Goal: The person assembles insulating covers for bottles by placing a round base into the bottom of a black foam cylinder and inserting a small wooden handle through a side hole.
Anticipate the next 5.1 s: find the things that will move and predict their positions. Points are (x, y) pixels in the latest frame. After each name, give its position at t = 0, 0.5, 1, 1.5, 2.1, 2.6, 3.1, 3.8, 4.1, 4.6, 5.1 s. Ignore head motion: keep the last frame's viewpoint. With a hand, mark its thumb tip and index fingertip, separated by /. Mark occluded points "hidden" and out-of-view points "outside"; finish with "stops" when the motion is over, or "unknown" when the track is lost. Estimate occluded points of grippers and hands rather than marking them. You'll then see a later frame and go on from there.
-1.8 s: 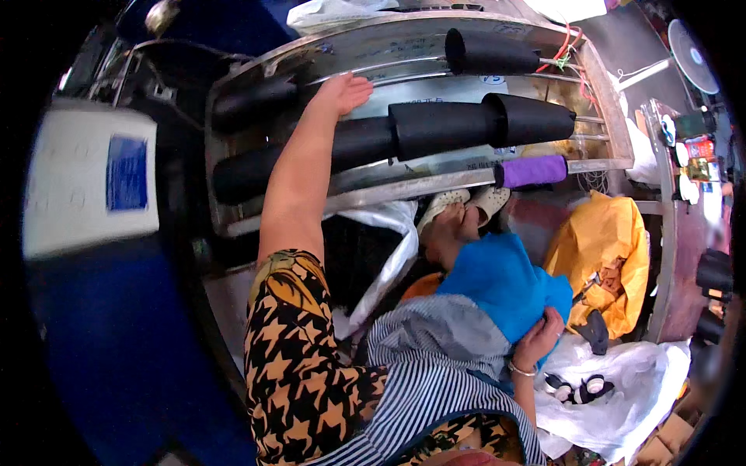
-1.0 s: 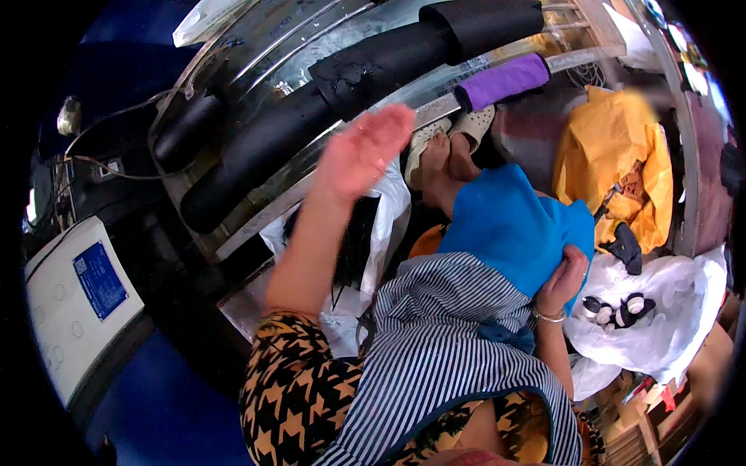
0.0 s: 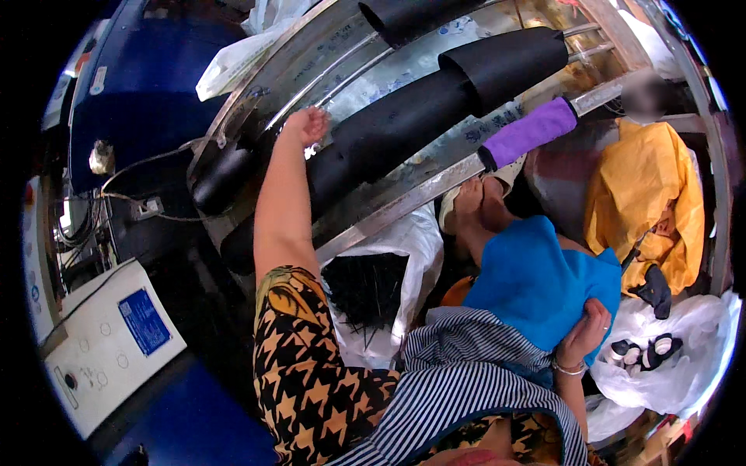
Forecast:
left hand: (314, 105)/(326, 110) (397, 135)/(416, 134) (491, 158)/(494, 155) (312, 83)/(332, 83) (347, 95)/(366, 100) (487, 174)/(492, 175) (318, 82)/(337, 81) (367, 149)/(391, 164) (448, 214)/(458, 213) (302, 96)/(318, 100) (344, 98)/(364, 107)

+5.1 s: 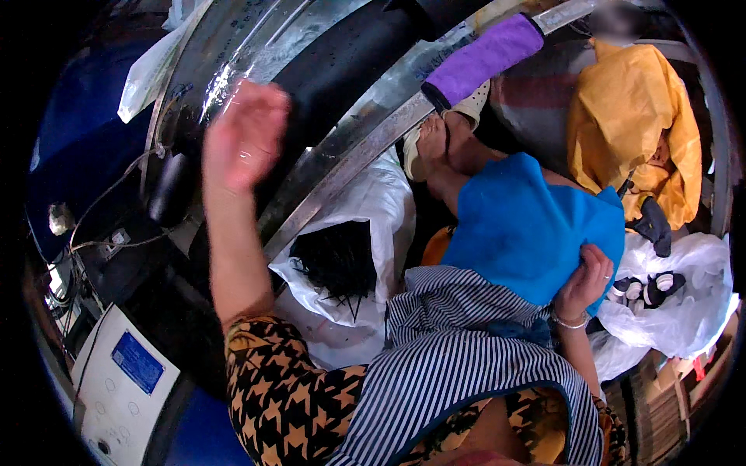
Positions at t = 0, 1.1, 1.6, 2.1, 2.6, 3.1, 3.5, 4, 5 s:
black tapered cylinder body: hidden hidden hidden hidden hidden (340, 303) (319, 301) (330, 332) (327, 305)
left hand: (233, 88)/(257, 89) (363, 215)/(369, 204) (321, 256)/(327, 247) (322, 262)/(322, 261) (325, 259)/(324, 258) (331, 301)/(328, 299) (309, 326)/(308, 322) (317, 339)/(318, 329) (305, 264)/(310, 258)
right hand: (584, 262)/(586, 250) (559, 260)/(564, 252) (550, 259)/(556, 247) (540, 236)/(546, 221) (549, 250)/(551, 237) (547, 239)/(546, 228) (473, 273)/(461, 266) (385, 338)/(364, 337) (363, 342)/(334, 336)

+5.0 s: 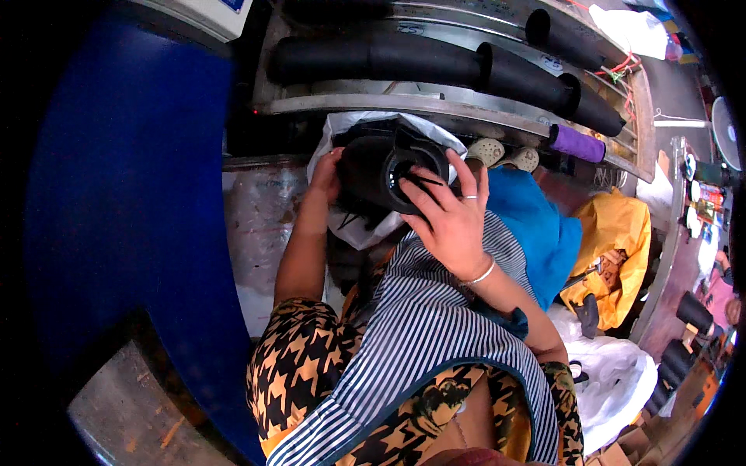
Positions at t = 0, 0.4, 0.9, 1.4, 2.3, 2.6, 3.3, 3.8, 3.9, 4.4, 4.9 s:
black tapered cylinder body: (332, 9) (332, 9) (332, 9) (332, 9) (332, 9) outside (466, 57) (442, 81) (451, 80) (423, 65) (414, 72)
black tapered cylinder body: (390, 171) (391, 180) (370, 168) outside (516, 15) stops
left hand: (345, 148)/(355, 147) (347, 149)/(358, 146) (333, 149)/(352, 144) outside (368, 3)/(363, 4) outside (421, 1)/outside (418, 21)/outside (429, 12)/outside (420, 1)/outside (426, 12)/outside
right hand: (412, 220)/(409, 187) (405, 232)/(398, 193) (484, 221)/(492, 210) (494, 213)/(500, 213) (476, 224)/(479, 212) (487, 213)/(485, 212) (497, 224)/(496, 223) (549, 225)/(549, 213) (592, 235)/(594, 227) (583, 319)/(584, 317) (599, 321)/(601, 312)

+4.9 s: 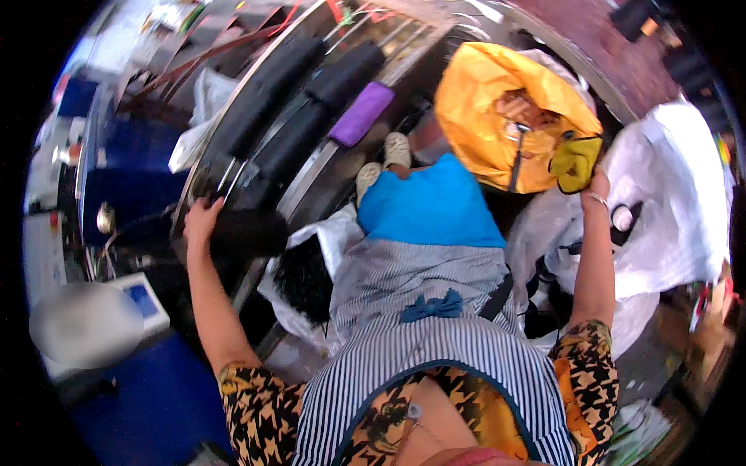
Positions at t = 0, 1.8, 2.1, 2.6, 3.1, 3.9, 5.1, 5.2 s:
black tapered cylinder body: (247, 233) (209, 205) (261, 236) (218, 216) (208, 195) (258, 197) (428, 203) (427, 205)
black and yellow cloth: (575, 162) (281, 280) (274, 171) (294, 252) (285, 241) (359, 164) (585, 192) (585, 192)
left hand: (219, 201)/(207, 204) (204, 281)/(207, 261) (238, 273)/(249, 251) (225, 252)/(230, 231) (200, 273)/(203, 239) (169, 264)/(189, 237) (331, 208)/(353, 203) (317, 200)/(350, 198)
right hand: (593, 161)/(586, 153) (271, 237)/(264, 243) (273, 146)/(244, 164) (286, 262)/(283, 251) (290, 226)/(279, 220) (372, 225)/(375, 194) (535, 159)/(536, 155) (536, 159)/(537, 154)

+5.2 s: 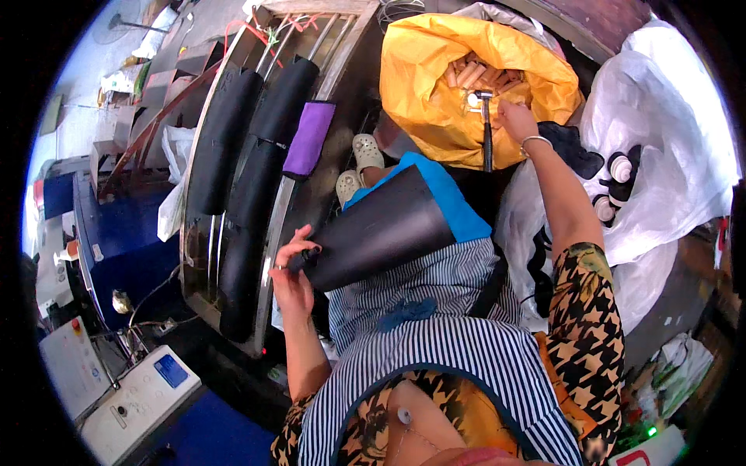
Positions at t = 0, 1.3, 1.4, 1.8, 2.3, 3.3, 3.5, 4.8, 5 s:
black tapered cylinder body: (379, 231) (370, 250) (379, 250) (408, 233) (397, 235) (350, 217) (323, 239) (365, 248) (368, 251)
small wooden handle: hidden (351, 279) (357, 280) (348, 258) (337, 233) (291, 226) (268, 251) (287, 252) (284, 278)
round black base: hidden hidden hidden hidden hidden (501, 213) (431, 223) (448, 203) (466, 191)
left hand: (273, 264)/(306, 246) (309, 270)/(337, 274) (316, 271)/(344, 274) (322, 271)/(341, 272) (296, 273)/(309, 242) (282, 258)/(264, 248) (261, 280)/(246, 271) (265, 286)/(252, 261) (271, 318)/(251, 288)
right hand: (501, 121)/(502, 115) (360, 286)/(344, 274) (359, 289)/(354, 276) (361, 292)/(357, 278) (489, 195)/(492, 191) (522, 213)/(524, 203) (445, 232)/(439, 205) (466, 229)/(461, 178) (497, 209)/(478, 163)

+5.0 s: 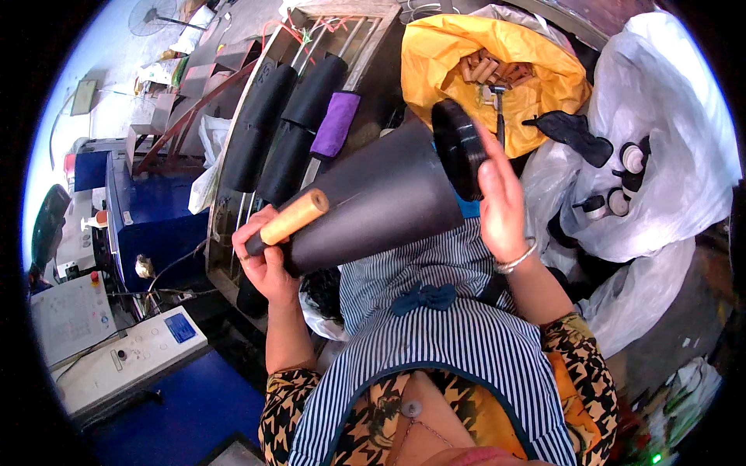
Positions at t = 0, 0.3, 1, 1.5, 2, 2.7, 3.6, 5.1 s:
black tapered cylinder body: (371, 200) (360, 205) (373, 193) (437, 193) (340, 193) (356, 180) (330, 174) (303, 191)
small wooden handle: (294, 217) (278, 189) (342, 279) (406, 228) (313, 235) (326, 220) (330, 219) (318, 228)
round black base: (459, 149) (435, 181) (442, 147) hidden hidden hidden hidden hidden
black and white lid: hidden hidden hidden hidden hidden hidden (354, 175) (334, 178)
left hand: (276, 248)/(264, 224) (260, 216)/(266, 200) (286, 263)/(272, 253) (358, 259)/(350, 244) (321, 240)/(329, 231) (332, 226)/(340, 218) (337, 204)/(350, 198) (327, 211)/(333, 206)
right hand: (486, 163)/(472, 127) (451, 247)/(435, 184) (469, 158)/(434, 133) (510, 167)/(491, 165) (545, 245)/(552, 229) (561, 241)/(564, 228) (386, 189)/(347, 152) (342, 218)/(339, 155)

